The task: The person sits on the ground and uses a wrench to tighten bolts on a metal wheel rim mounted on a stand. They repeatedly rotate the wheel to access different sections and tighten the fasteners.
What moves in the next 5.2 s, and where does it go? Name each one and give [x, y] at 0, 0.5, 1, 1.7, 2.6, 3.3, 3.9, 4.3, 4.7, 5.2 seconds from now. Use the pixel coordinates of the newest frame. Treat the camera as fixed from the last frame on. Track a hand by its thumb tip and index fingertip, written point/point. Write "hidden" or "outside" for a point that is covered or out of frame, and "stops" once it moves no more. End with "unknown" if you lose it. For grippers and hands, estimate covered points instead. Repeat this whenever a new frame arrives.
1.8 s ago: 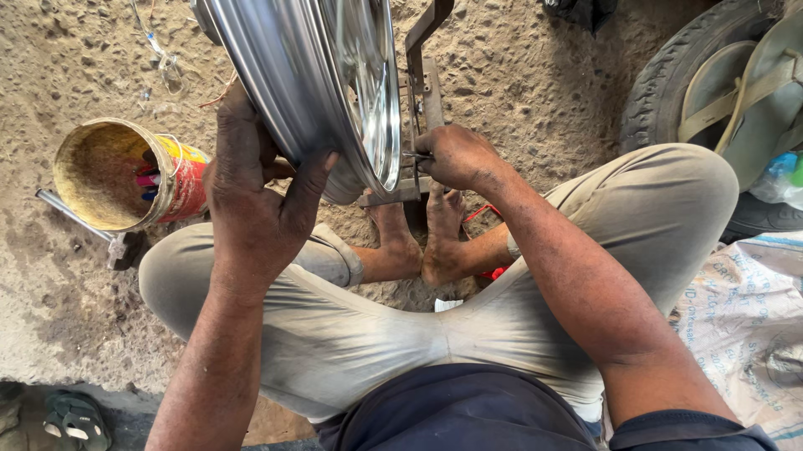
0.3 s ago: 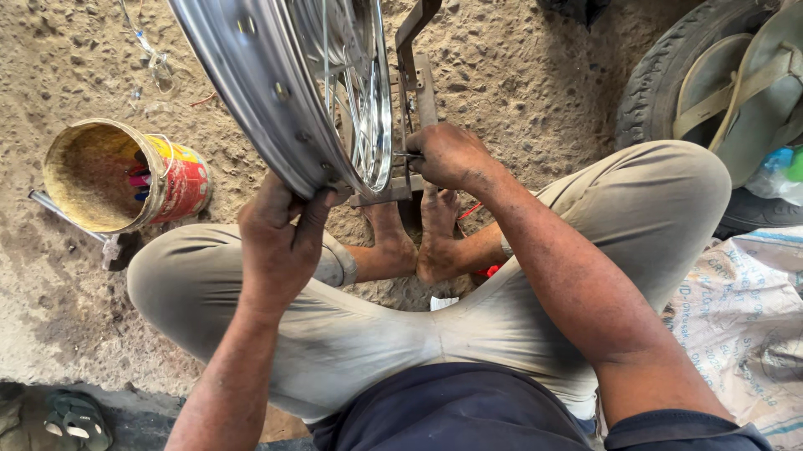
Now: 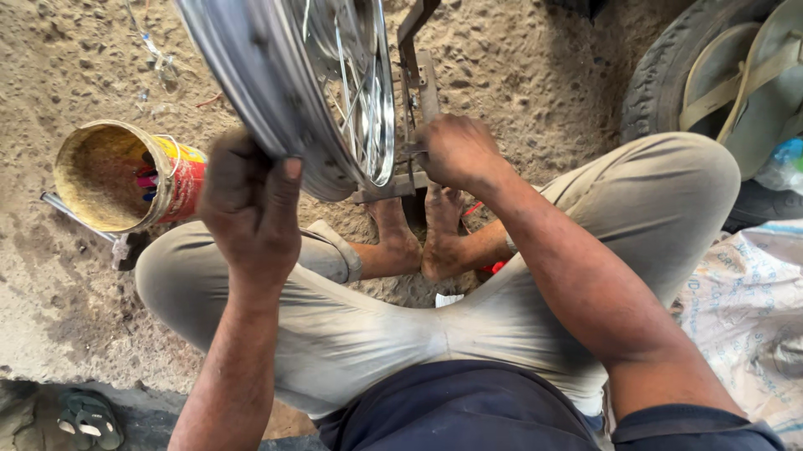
silver spoked wheel rim: [301, 81] [232, 53] [21, 49] [53, 13] [37, 49] [84, 14] [187, 54] outside [327, 84] [327, 84]
small metal spoke wrench: [407, 154] [388, 146] [366, 135] [364, 113] hidden hidden [457, 182] [492, 143] [516, 127] [445, 142]
left hand: [296, 160]/[280, 153] [331, 173]/[324, 154] [307, 169]/[306, 155] [305, 171]/[294, 145] [303, 166]/[295, 144] [312, 170]/[305, 157] outside [297, 38]/[298, 10] [347, 178]/[345, 143] [340, 166]/[335, 138]
right hand: [425, 152]/[426, 149] [377, 149]/[368, 129] [348, 135]/[326, 112] [356, 128]/[364, 103] [385, 114]/[399, 95] [367, 155]/[366, 171] [454, 182]/[467, 194] [494, 150]/[496, 166] [513, 123]/[504, 119] [427, 157]/[436, 147]

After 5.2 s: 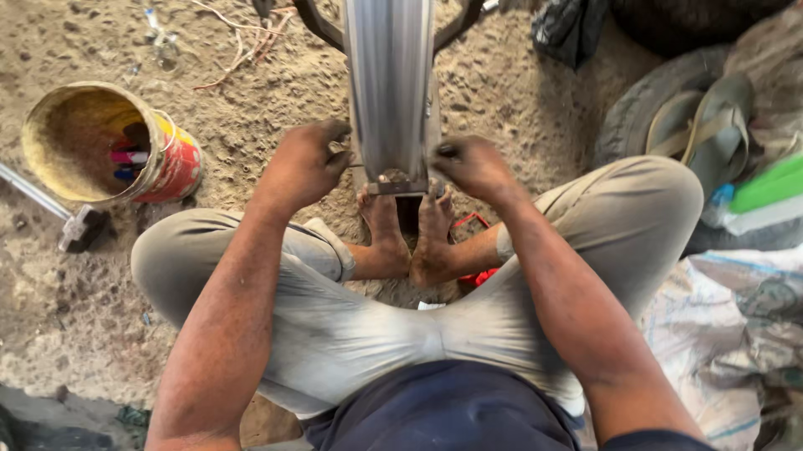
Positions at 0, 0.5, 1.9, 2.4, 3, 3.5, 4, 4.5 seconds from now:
silver spoked wheel rim: [390, 81] [390, 81] [390, 81] [390, 81] [390, 81] [390, 81] [396, 62] [399, 63]
left hand: [350, 156]/[349, 129] [350, 158]/[360, 144] [369, 163]/[363, 166] [365, 161]/[364, 165] [359, 168]/[360, 170] [349, 121]/[351, 132] [390, 176]/[372, 152] [391, 183]/[381, 153]
right hand: [427, 161]/[434, 154] [418, 168]/[432, 167] [427, 164]/[429, 164] [424, 164]/[421, 160] [422, 163]/[421, 162] [420, 163]/[427, 158] [413, 166]/[421, 157] [412, 168]/[418, 159]

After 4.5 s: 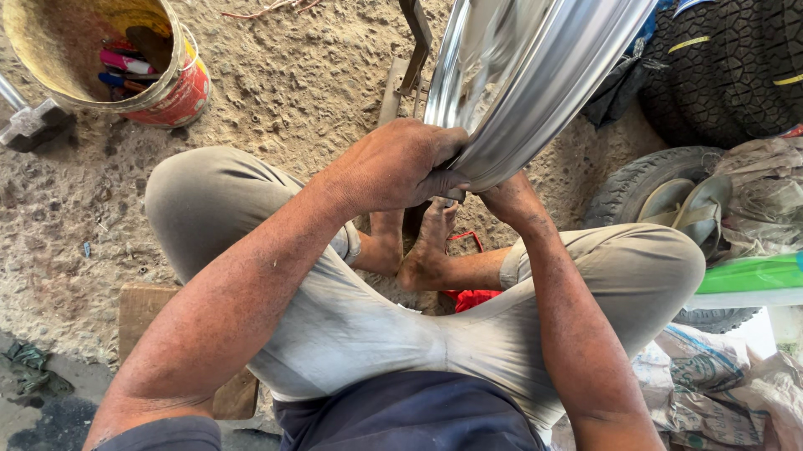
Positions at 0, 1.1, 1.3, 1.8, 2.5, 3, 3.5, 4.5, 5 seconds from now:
silver spoked wheel rim: [527, 78] [538, 75] [535, 83] [536, 78] [544, 78] [527, 77] [540, 82] [561, 44] [578, 1]
small metal spoke wrench: hidden hidden hidden hidden hidden hidden hidden [517, 167] [531, 137]
left hand: [466, 191]/[464, 157] [493, 160]/[495, 91] [507, 139]/[493, 106] [473, 179]/[452, 156] [497, 157]/[473, 140] [457, 199]/[438, 179] [493, 170]/[473, 140] [496, 150]/[486, 100] [508, 141]/[509, 138]
right hand: [456, 173]/[460, 166] [466, 175]/[459, 165] [465, 177]/[461, 166] [458, 171]/[464, 174] [464, 165]/[460, 168] [461, 175]/[462, 171] [458, 171]/[456, 169] [516, 173]/[514, 157] [521, 137]/[523, 129]

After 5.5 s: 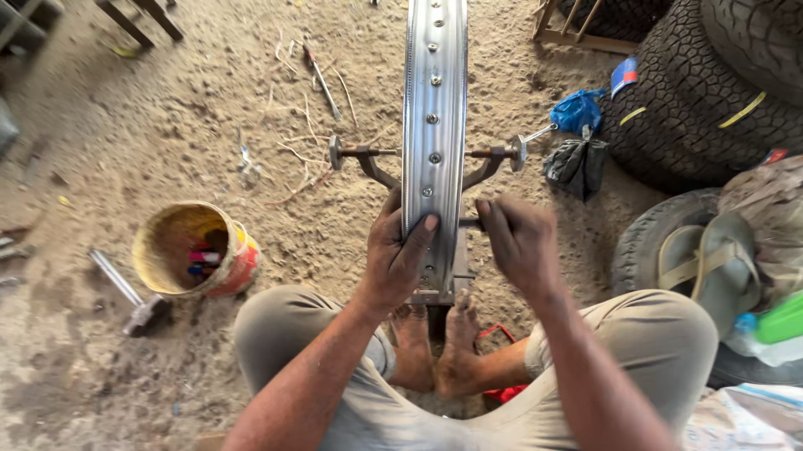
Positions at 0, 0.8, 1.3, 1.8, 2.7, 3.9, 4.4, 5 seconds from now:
silver spoked wheel rim: [434, 138] [429, 158] [436, 146] [436, 150] [439, 136] [439, 140] stops
small metal spoke wrench: [472, 223] [484, 221] [492, 219] [486, 220] [476, 222] hidden hidden [484, 232]
left hand: [431, 221]/[440, 215] [430, 209]/[430, 207] [436, 218]/[435, 213] [437, 220]/[439, 215] [441, 238]/[442, 218] [442, 244]/[443, 224] stops
right hand: [482, 197]/[500, 227] [462, 219]/[464, 212] [468, 211]/[473, 208] [446, 243]/[445, 234] [475, 234]/[476, 218] [450, 249]/[444, 237] [455, 237]/[462, 230] [467, 239]/[473, 233]

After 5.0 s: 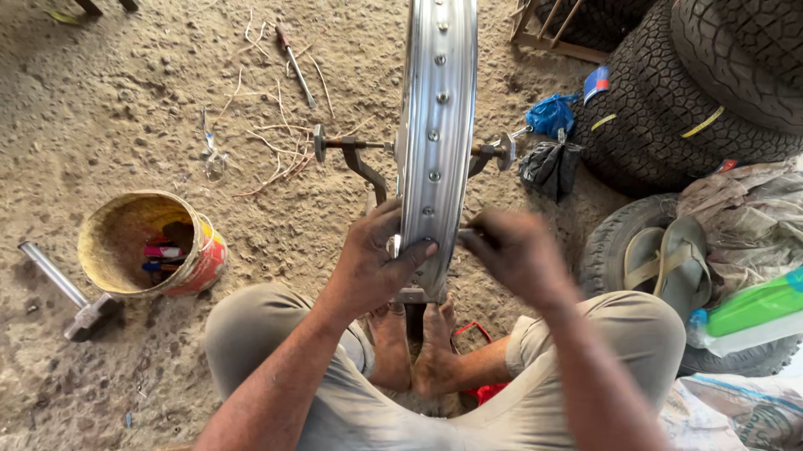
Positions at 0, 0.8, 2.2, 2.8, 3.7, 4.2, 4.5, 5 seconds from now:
silver spoked wheel rim: [437, 140] [429, 143] [449, 194] [449, 194] [466, 195] [481, 199] stops
small metal spoke wrench: [469, 233] hidden [509, 253] hidden hidden hidden hidden hidden
left hand: [430, 246]/[434, 225] [424, 243]/[427, 224] [383, 214]/[382, 211] [407, 227]/[404, 211] [444, 271]/[430, 240] [386, 264]/[388, 259] [386, 266]/[392, 266] [382, 271]/[387, 269]
right hand: [452, 240]/[458, 234] [437, 244]/[439, 247] [503, 256]/[497, 262] [456, 284]/[459, 270] [451, 285]/[457, 272] [457, 279]/[454, 273] stops

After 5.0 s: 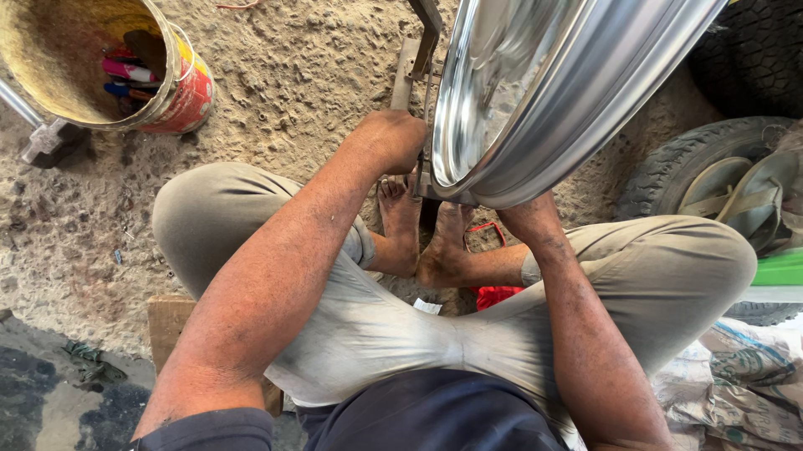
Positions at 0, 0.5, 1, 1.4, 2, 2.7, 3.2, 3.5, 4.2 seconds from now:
silver spoked wheel rim: [558, 90] [568, 93] [555, 93] [568, 81] [576, 89] [564, 96] [569, 87] [571, 95] [558, 71]
left hand: [396, 158]/[403, 155] [479, 169]/[466, 156] [469, 204]/[462, 181] [492, 178]/[487, 152] [522, 179]/[519, 95] [492, 193]/[503, 154] [476, 215]/[460, 193] [501, 198]/[502, 153] [484, 134]/[470, 69]
right hand: [488, 183]/[484, 176] [488, 182]/[487, 175] [475, 183]/[480, 177] [481, 181]/[482, 177] [481, 193]/[479, 184] [480, 190]/[482, 180] [478, 192]/[482, 186] [475, 198]/[482, 186] [484, 187]/[484, 172]

